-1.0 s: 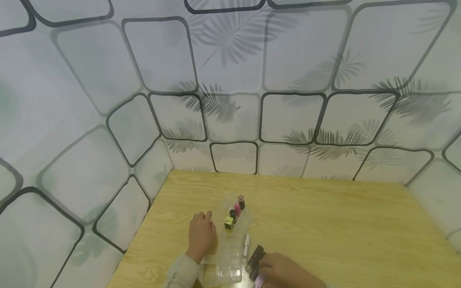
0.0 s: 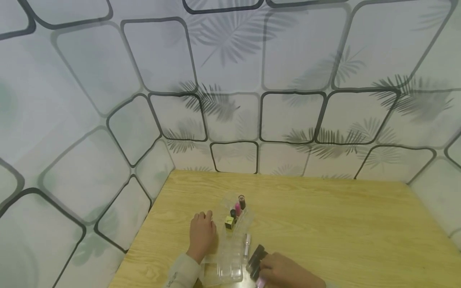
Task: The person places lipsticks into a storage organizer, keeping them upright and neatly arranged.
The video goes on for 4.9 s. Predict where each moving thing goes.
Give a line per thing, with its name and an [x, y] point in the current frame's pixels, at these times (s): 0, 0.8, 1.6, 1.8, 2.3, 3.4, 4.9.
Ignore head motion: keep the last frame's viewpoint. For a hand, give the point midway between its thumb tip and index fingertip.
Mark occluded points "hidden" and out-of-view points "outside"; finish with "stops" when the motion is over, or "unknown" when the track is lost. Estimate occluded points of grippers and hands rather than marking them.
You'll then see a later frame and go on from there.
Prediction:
pink and blue gradient lipstick: [261, 282] hidden [266, 285] [266, 284] [268, 276] [266, 243] [258, 230]
right hand: [259, 286] [262, 287] outside outside [267, 275] [265, 245] [254, 232]

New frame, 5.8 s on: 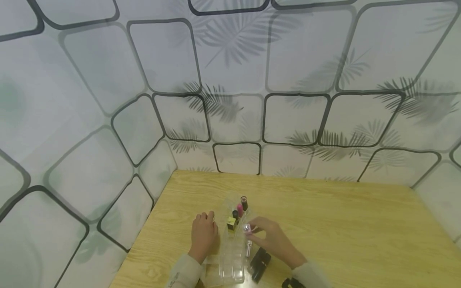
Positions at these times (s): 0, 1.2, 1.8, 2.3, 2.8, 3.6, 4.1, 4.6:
pink and blue gradient lipstick: [251, 229] [236, 227] [232, 226] [232, 227] [230, 229] stops
right hand: [246, 233] [232, 230] [229, 229] [228, 230] [228, 232] stops

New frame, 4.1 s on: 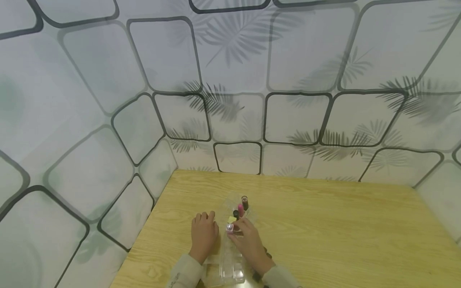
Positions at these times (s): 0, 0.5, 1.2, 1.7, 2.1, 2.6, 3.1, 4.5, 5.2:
right hand: [229, 231] [227, 233] [228, 235] [229, 234] [231, 233] [238, 233] [247, 238] [261, 257] [261, 262]

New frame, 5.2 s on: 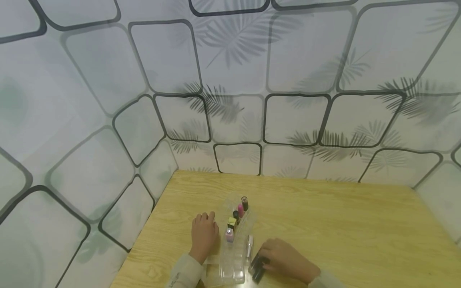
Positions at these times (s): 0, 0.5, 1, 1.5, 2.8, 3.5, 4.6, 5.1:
black round lipstick: [259, 272] [259, 272] [261, 272] [263, 272] [263, 271] [263, 268] [262, 251] [260, 243]
right hand: [261, 262] [262, 264] [260, 269] [260, 273] [262, 272] [262, 266] [262, 252] [261, 245]

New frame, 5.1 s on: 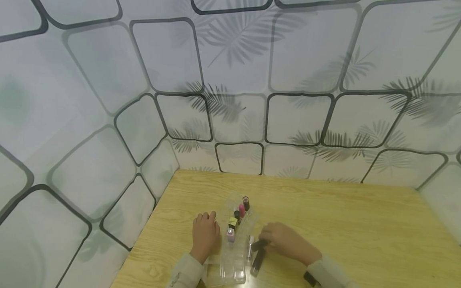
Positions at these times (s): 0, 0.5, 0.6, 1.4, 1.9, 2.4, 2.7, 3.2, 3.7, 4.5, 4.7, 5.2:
black round lipstick: [261, 244] [259, 235] [259, 234] [256, 229] [253, 227] [250, 229] [247, 232] [242, 236] [237, 240] [234, 242] stops
right hand: [262, 245] [259, 236] [259, 235] [256, 231] [252, 229] [248, 231] [246, 233] [241, 238] [236, 242] [233, 244] stops

